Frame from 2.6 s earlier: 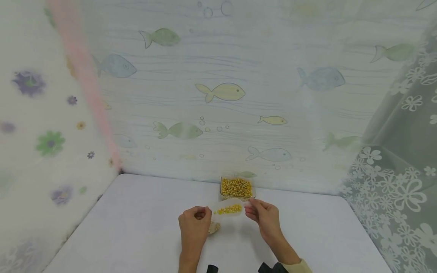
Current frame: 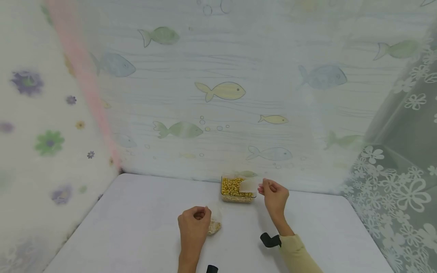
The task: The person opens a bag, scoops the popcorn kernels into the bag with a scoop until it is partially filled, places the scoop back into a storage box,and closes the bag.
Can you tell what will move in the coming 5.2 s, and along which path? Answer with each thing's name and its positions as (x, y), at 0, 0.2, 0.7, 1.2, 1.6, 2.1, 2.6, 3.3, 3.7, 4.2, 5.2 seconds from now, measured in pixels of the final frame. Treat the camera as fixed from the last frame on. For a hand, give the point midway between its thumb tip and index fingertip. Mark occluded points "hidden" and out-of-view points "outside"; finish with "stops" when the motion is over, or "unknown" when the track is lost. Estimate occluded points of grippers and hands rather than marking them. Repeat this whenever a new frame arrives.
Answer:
translucent plastic scoop: (250, 186) (248, 187) (247, 189) (246, 191) (246, 188) (244, 186) (240, 193) (236, 202) (234, 209) (233, 207) (227, 206)
right hand: (261, 180) (257, 181) (259, 185) (260, 188) (261, 188) (261, 187) (259, 193) (256, 200) (254, 204) (252, 200) (244, 197)

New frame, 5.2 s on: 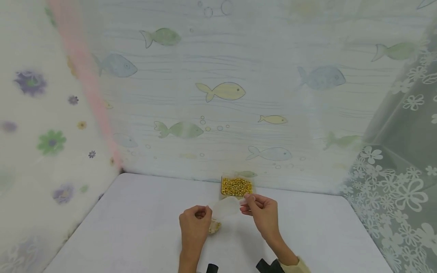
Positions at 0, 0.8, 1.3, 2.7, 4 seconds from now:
translucent plastic scoop: (227, 206) (236, 202) (251, 185) (244, 189) (240, 198)
right hand: (244, 196) (258, 194) (267, 180) (258, 187) (259, 196)

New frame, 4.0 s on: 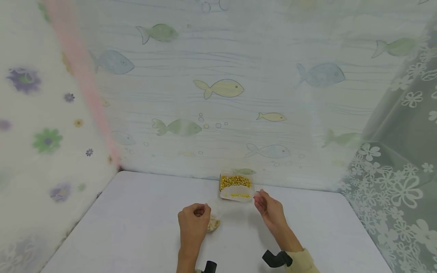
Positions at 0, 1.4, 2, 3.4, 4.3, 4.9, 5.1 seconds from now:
translucent plastic scoop: (238, 193) (226, 203) (229, 205) (250, 181) (247, 186) (244, 185) (244, 183)
right hand: (257, 191) (243, 194) (249, 198) (258, 175) (259, 180) stops

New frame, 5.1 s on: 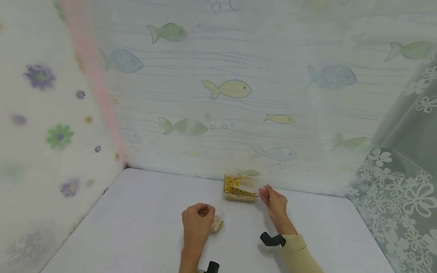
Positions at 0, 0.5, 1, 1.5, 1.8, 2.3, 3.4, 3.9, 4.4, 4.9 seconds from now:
translucent plastic scoop: (249, 186) (245, 184) (243, 187) (240, 192) (237, 197) (232, 204) (229, 207) (228, 206) (233, 207) (248, 192)
right hand: (263, 185) (262, 184) (261, 187) (259, 193) (257, 196) (251, 199) (246, 195) (242, 196) (254, 197) (269, 188)

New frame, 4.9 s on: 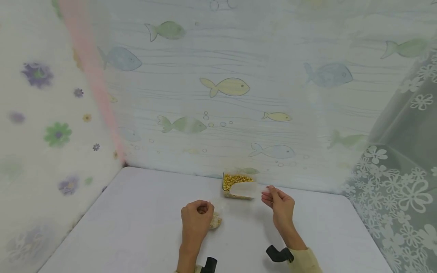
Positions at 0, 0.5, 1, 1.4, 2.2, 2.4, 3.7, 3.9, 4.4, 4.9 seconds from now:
translucent plastic scoop: (246, 190) (252, 184) (249, 186) (248, 187) (245, 184) (245, 183) (236, 204) (235, 207) (233, 206) (229, 205)
right hand: (267, 186) (262, 180) (260, 182) (263, 185) (262, 185) (263, 185) (254, 199) (252, 201) (251, 197) (246, 195)

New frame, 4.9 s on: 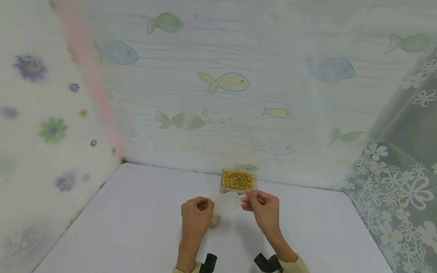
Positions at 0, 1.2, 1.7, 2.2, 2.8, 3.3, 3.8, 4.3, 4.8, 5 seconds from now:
translucent plastic scoop: (228, 202) (252, 190) (254, 183) (252, 182) (248, 184) (247, 183) (245, 179) (246, 176) (245, 181) (242, 184)
right hand: (245, 192) (273, 185) (266, 179) (260, 177) (261, 182) (262, 183) (264, 182) (265, 179) (264, 184) (263, 186)

